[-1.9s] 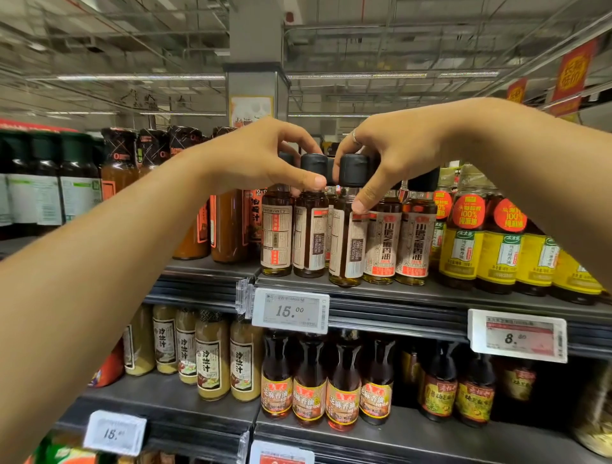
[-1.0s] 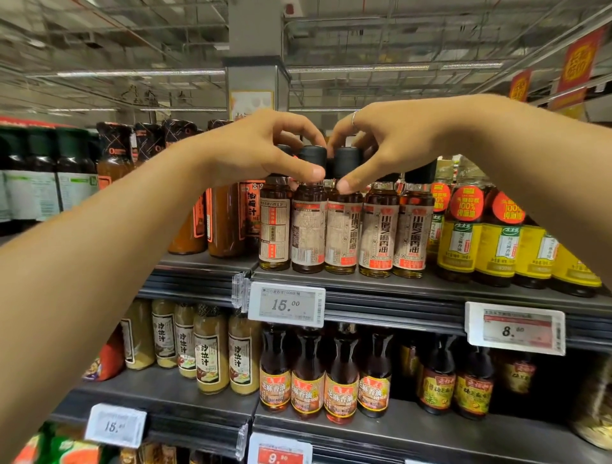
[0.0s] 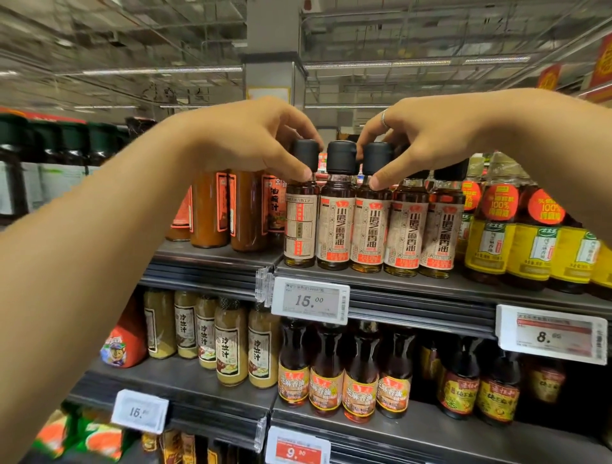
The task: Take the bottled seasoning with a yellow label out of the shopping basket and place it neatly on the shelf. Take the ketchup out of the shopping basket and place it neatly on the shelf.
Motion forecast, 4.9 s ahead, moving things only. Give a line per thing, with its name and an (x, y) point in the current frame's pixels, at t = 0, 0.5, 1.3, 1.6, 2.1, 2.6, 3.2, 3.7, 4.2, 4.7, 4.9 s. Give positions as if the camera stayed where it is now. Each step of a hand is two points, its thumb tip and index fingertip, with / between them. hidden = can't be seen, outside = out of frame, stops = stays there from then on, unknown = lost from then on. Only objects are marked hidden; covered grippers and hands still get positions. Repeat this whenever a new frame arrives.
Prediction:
left hand: (310, 177)/(323, 153) (309, 190)/(322, 154) (350, 164)/(355, 149) (349, 175)/(363, 143) (410, 117)/(412, 96) outside outside outside outside outside unknown
right hand: (367, 188)/(355, 162) (364, 187)/(354, 163) (411, 187)/(391, 162) (430, 198)/(399, 174) (545, 149)/(539, 126) outside outside outside outside outside outside

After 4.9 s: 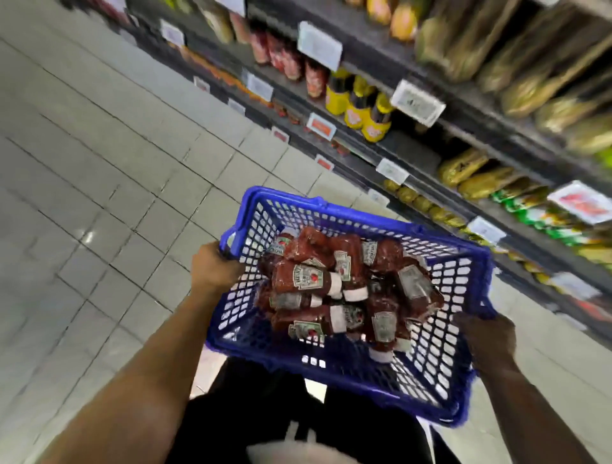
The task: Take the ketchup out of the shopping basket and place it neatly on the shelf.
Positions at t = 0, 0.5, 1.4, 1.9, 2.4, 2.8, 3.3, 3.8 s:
blue shopping basket: (349, 301) (202, 258) (58, 65) outside outside outside outside (55, 53)
left hand: (238, 267)/(228, 264) (111, 217)/(97, 216) (5, 52)/outside outside outside outside outside (48, 58)/(43, 53)
right hand: (451, 316)/(463, 325) (353, 271)/(366, 282) (213, 126)/(231, 137) (123, 82)/(134, 89) (13, 20)/(32, 36) outside (25, 40)/(32, 50) (126, 109)/(132, 110)

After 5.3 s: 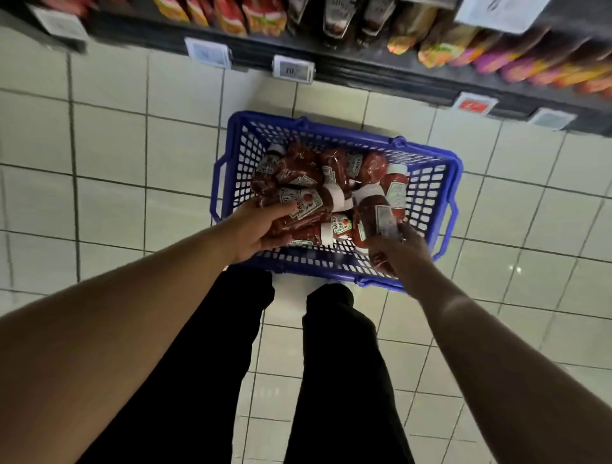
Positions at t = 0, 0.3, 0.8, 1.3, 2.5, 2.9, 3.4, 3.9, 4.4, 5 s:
Heinz ketchup bottle: (377, 218) (413, 190) hidden hidden hidden hidden hidden hidden hidden hidden
left hand: (299, 205)/(291, 203) (348, 159)/(313, 104) unknown
right hand: (364, 244)/(379, 227) (545, 323)/(552, 209) unknown

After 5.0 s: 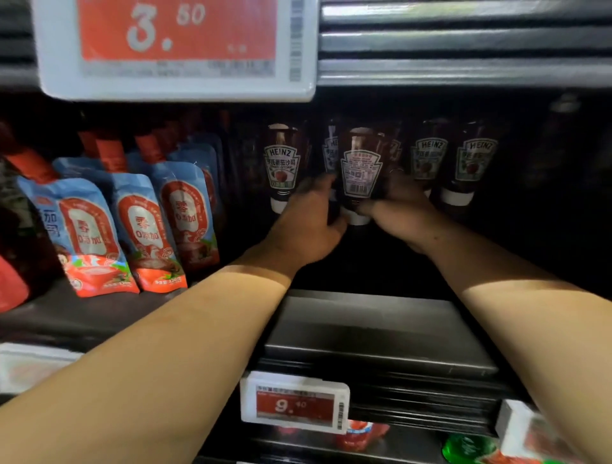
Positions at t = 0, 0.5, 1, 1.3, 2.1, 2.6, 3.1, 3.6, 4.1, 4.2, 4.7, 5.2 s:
Heinz ketchup bottle: (281, 166) (281, 166) (283, 162) (283, 164) (299, 167) stops
Heinz ketchup bottle: (361, 174) (356, 177) (366, 173) (364, 174) (347, 167) stops
left hand: (347, 216)/(342, 176) (354, 215)/(347, 180) (302, 181)/(266, 149) (308, 189)/(271, 161) (314, 202)/(290, 172) (305, 204)/(277, 174) (291, 265)/(288, 249) outside outside outside outside outside
right hand: (342, 204)/(341, 179) (350, 201)/(356, 167) (342, 188)/(369, 162) (343, 206)/(357, 179) (335, 201)/(362, 167) (354, 214)/(375, 181) (439, 299)/(452, 276) outside outside outside outside outside

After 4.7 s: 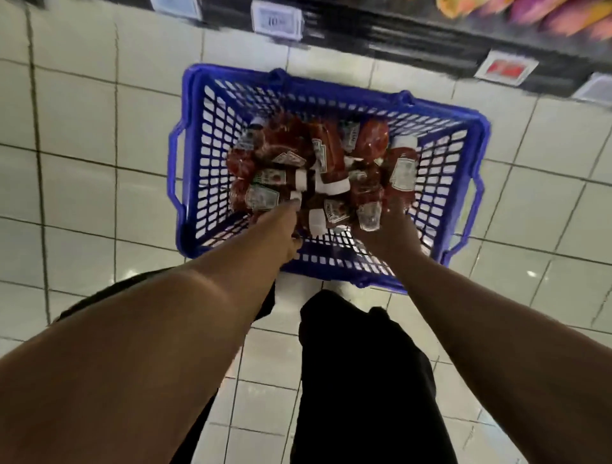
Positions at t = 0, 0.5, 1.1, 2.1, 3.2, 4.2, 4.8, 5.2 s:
Heinz ketchup bottle: (298, 221) (282, 233) hidden hidden hidden hidden hidden hidden
left hand: (302, 204)/(301, 217) (297, 215)/(295, 218) unknown
right hand: (349, 227)/(383, 201) (342, 208)/(383, 188) unknown

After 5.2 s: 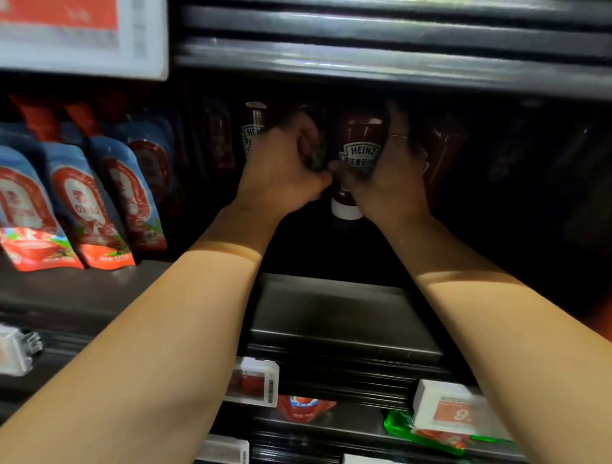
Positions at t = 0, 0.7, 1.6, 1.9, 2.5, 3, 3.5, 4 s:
Heinz ketchup bottle: (430, 167) (416, 181) (432, 171) (428, 167) (416, 162) (410, 161) stops
left hand: (330, 173)/(318, 141) (350, 168)/(345, 134) (397, 233)/(412, 185) (310, 140)/(256, 102) (320, 175)/(233, 144) (319, 178)/(236, 144) (288, 197)/(269, 178) (216, 340)/(231, 335)
right hand: (331, 167)/(390, 101) (407, 136)/(419, 131) (405, 195)/(431, 166) (412, 182)/(433, 156) (360, 173)/(434, 152) (376, 174)/(410, 167) (425, 227)/(445, 216) (510, 425)/(500, 399)

